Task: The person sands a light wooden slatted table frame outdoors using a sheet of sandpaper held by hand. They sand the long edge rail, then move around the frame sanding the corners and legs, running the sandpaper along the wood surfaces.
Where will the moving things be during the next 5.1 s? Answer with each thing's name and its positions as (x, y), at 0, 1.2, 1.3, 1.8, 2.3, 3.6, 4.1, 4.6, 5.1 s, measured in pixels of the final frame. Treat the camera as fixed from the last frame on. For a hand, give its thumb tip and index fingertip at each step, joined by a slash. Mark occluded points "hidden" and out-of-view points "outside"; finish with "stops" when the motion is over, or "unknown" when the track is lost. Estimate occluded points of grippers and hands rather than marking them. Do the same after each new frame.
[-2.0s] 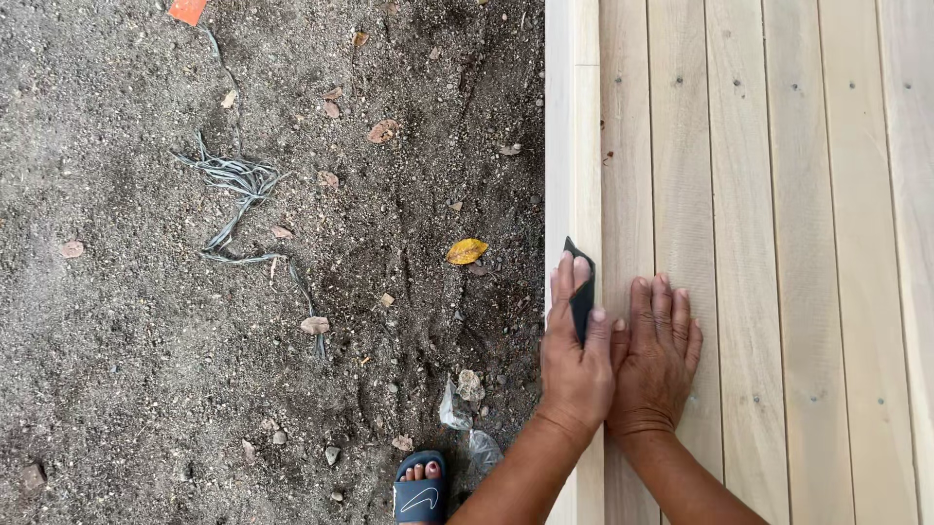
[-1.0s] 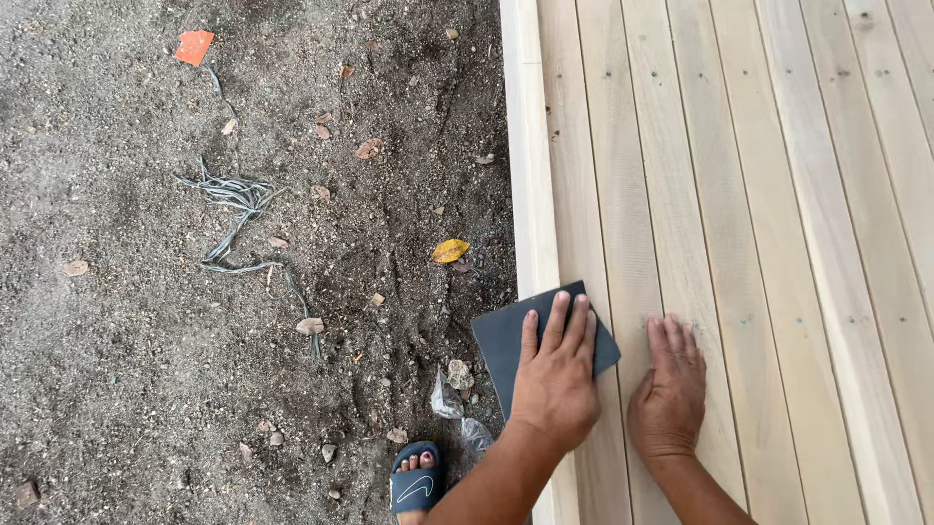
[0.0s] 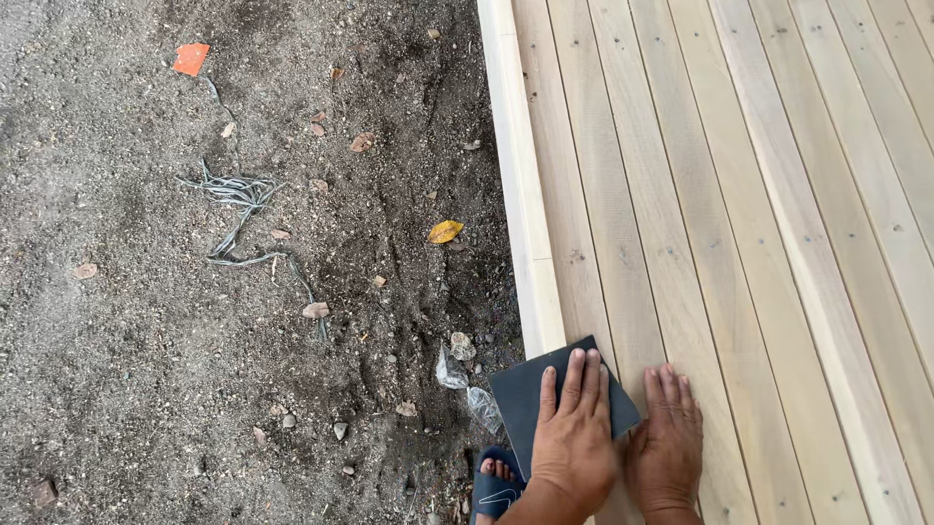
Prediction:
dark gray sandpaper sheet: (559, 400) (543, 340) (542, 344) (544, 340) (565, 497) (550, 364) (544, 294) (525, 261) (517, 284)
left hand: (624, 425)/(600, 358) (588, 364)/(579, 308) (588, 370)/(580, 313) (592, 360)/(585, 309) outside/(614, 468) (591, 383)/(582, 325) (567, 315)/(532, 273) (536, 261)/(523, 244) (521, 275)/(525, 268)
right hand: (647, 419)/(653, 367) (643, 411)/(646, 366) (642, 410)/(645, 365) (656, 407)/(646, 368) (654, 412)/(638, 381) (640, 331)/(628, 299) (593, 296)/(616, 261) (596, 303)/(619, 268) (593, 306)/(617, 271)

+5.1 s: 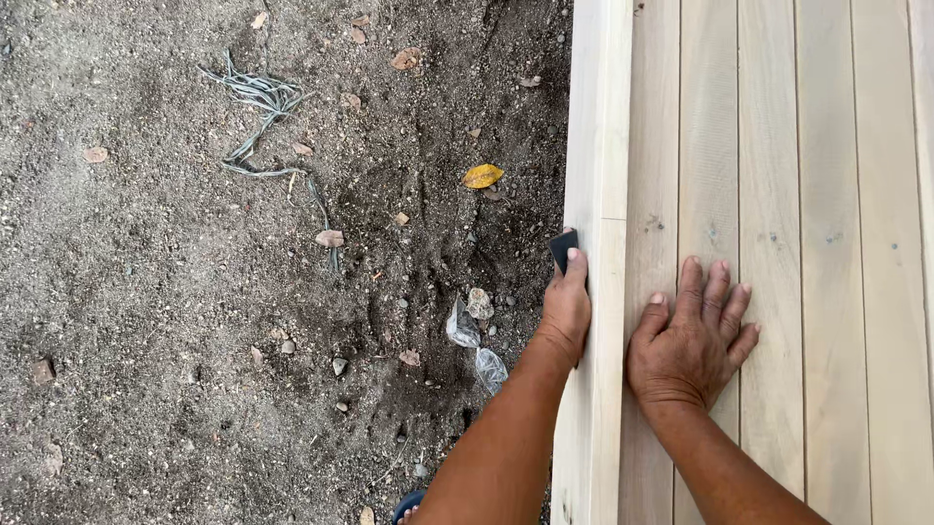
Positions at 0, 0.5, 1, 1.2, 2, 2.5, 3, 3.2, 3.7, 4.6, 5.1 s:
dark gray sandpaper sheet: (565, 254) (557, 279) (555, 290) (554, 283) (554, 262) (565, 238) (565, 303) (568, 307) (564, 330) (554, 377) (556, 432)
left hand: (574, 244)/(577, 237) (566, 270)/(586, 281) (563, 286)/(580, 301) (565, 276)/(584, 291) (565, 251)/(577, 263) (575, 235)/(585, 249) (575, 299)/(589, 304) (576, 310)/(584, 305) (573, 338)/(588, 340) (563, 369)/(586, 379) (567, 441)/(577, 442)
right hand: (656, 297)/(695, 260) (655, 299)/(695, 261) (655, 301)/(697, 262) (655, 300)/(698, 261) (656, 305)/(698, 268) (656, 307)/(698, 270) (660, 306)/(699, 267) (664, 303)/(704, 263) (670, 296)/(707, 256) (669, 287)/(704, 247) (647, 424)/(673, 378)

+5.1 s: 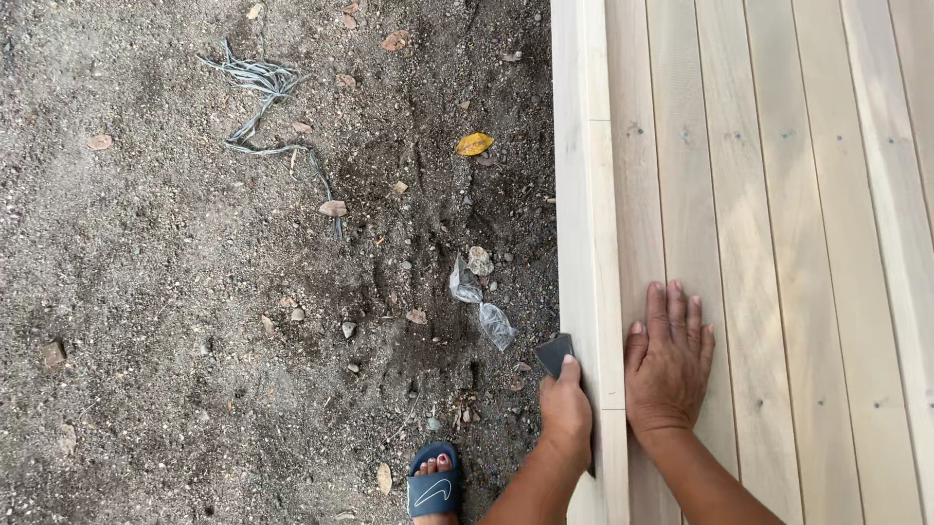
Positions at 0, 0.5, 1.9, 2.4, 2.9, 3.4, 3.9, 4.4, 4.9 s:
dark gray sandpaper sheet: (556, 359) (558, 383) (567, 408) (563, 384) (560, 378) (557, 371) (563, 366) (568, 386) (566, 393)
left hand: (568, 362)/(576, 369) (569, 383)/(577, 387) (580, 410)/(572, 377) (573, 379)/(574, 370) (571, 377)/(575, 370) (567, 379)/(576, 380) (573, 374)/(581, 369) (577, 385)/(579, 368) (575, 398)/(576, 377)

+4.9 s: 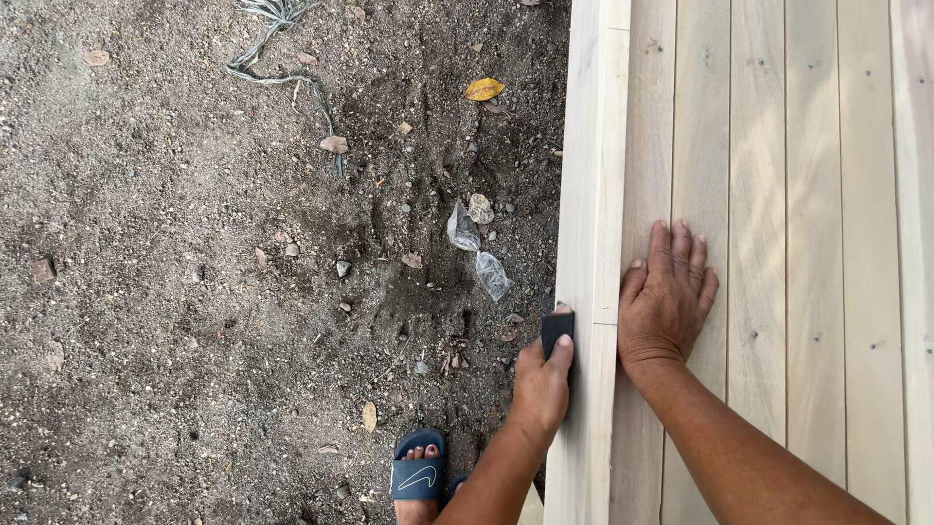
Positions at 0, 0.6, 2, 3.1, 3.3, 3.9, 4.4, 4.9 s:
dark gray sandpaper sheet: (558, 335) (559, 349) (560, 347) (553, 308) (558, 344) (556, 324) (553, 318) (556, 299)
left hand: (566, 339)/(569, 322) (569, 346)/(573, 329) (569, 347)/(571, 327) (562, 316)/(570, 323) (567, 339)/(571, 334) (564, 323)/(571, 327) (560, 318)/(570, 326) (567, 303)/(573, 308)

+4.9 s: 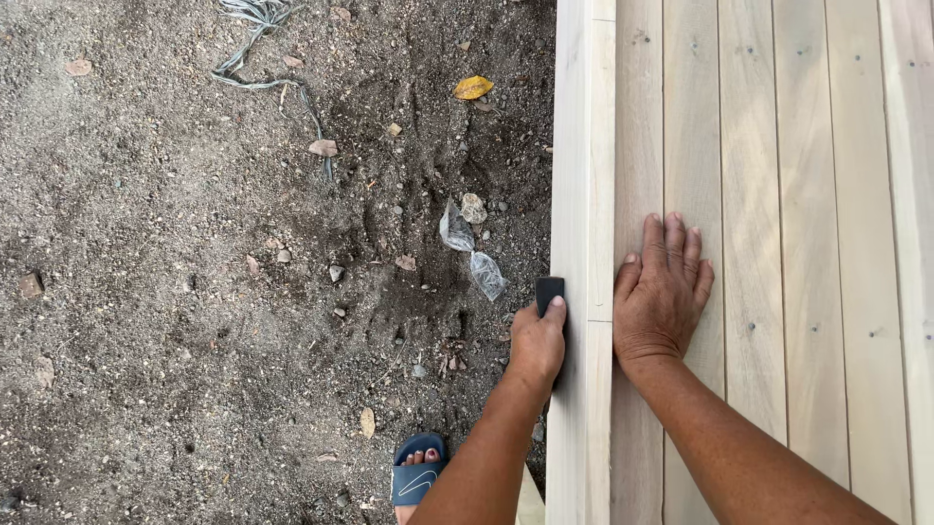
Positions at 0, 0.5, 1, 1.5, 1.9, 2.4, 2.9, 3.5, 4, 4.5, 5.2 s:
dark gray sandpaper sheet: (550, 299) (549, 307) (549, 311) (553, 324) (562, 274) (563, 247) (552, 223) (540, 301) (536, 322) (531, 298) (522, 415)
left hand: (561, 302)/(567, 307) (557, 312)/(567, 320) (559, 318)/(566, 325) (560, 331)/(567, 332) (570, 281)/(576, 280) (574, 252)/(569, 240) (563, 221)/(574, 225) (547, 299)/(563, 302) (546, 321)/(565, 332) (541, 298)/(558, 310) (533, 405)/(553, 414)
right hand: (635, 255)/(656, 217) (635, 256)/(655, 218) (634, 256)/(655, 218) (636, 256)/(657, 218) (637, 259)/(658, 220) (637, 266)/(659, 225) (631, 276)/(654, 232) (628, 270)/(652, 230) (622, 253)/(646, 215) (596, 288)/(613, 234) (601, 363)/(612, 312)

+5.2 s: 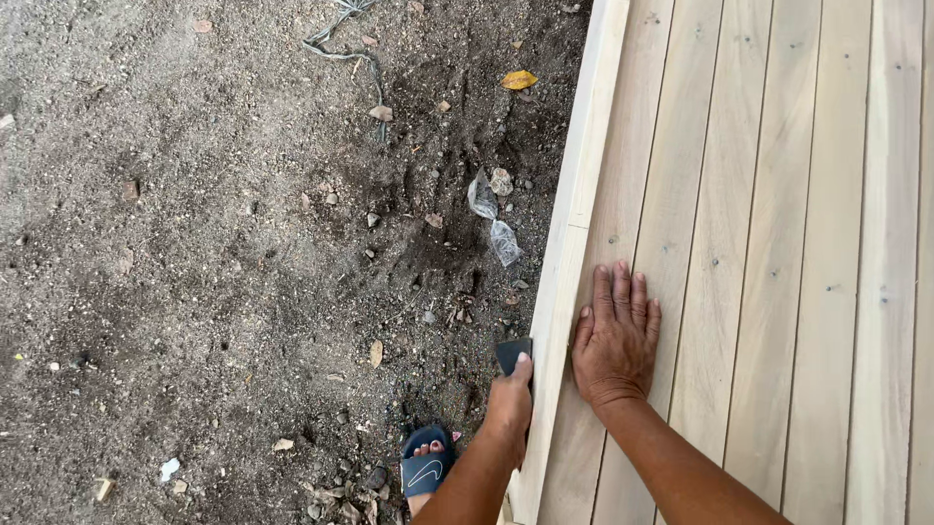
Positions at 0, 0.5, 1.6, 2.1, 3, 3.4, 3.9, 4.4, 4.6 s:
dark gray sandpaper sheet: (514, 359) (523, 328) (549, 288) (536, 353) (525, 356) (522, 412) (531, 366) (546, 336) (542, 331)
left hand: (525, 347)/(543, 366) (529, 325)/(547, 347) (598, 328)/(599, 275) (565, 399)/(585, 344) (550, 426)/(586, 396) (535, 481)/(573, 457) (556, 417)/(591, 381) (581, 372)/(601, 324) (581, 369)/(599, 313)
right hand: (589, 308)/(605, 266) (592, 310)/(610, 266) (634, 325)/(622, 282) (649, 337)/(632, 292) (647, 335)/(635, 290) (646, 331)/(634, 291) (650, 334)/(637, 290) stops

